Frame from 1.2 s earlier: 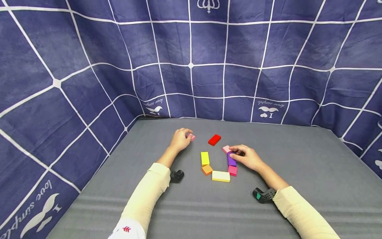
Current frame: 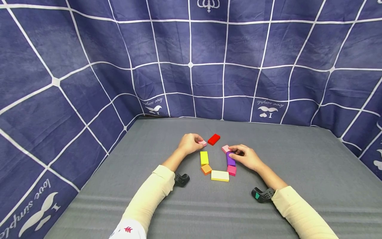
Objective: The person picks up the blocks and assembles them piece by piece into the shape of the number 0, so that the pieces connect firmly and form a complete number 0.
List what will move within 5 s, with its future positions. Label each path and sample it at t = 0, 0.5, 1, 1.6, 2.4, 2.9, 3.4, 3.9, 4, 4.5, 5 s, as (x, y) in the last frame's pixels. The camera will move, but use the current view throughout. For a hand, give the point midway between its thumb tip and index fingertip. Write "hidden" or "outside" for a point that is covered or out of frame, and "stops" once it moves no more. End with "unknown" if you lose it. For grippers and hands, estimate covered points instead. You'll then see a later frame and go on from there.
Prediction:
left hand: (201, 144) (206, 147) (206, 147) (207, 146) (205, 146) (206, 152) stops
right hand: (229, 154) (229, 154) (229, 154) (229, 154) (229, 154) (229, 154) (229, 143) (216, 136) (215, 137) (213, 141) (213, 144)

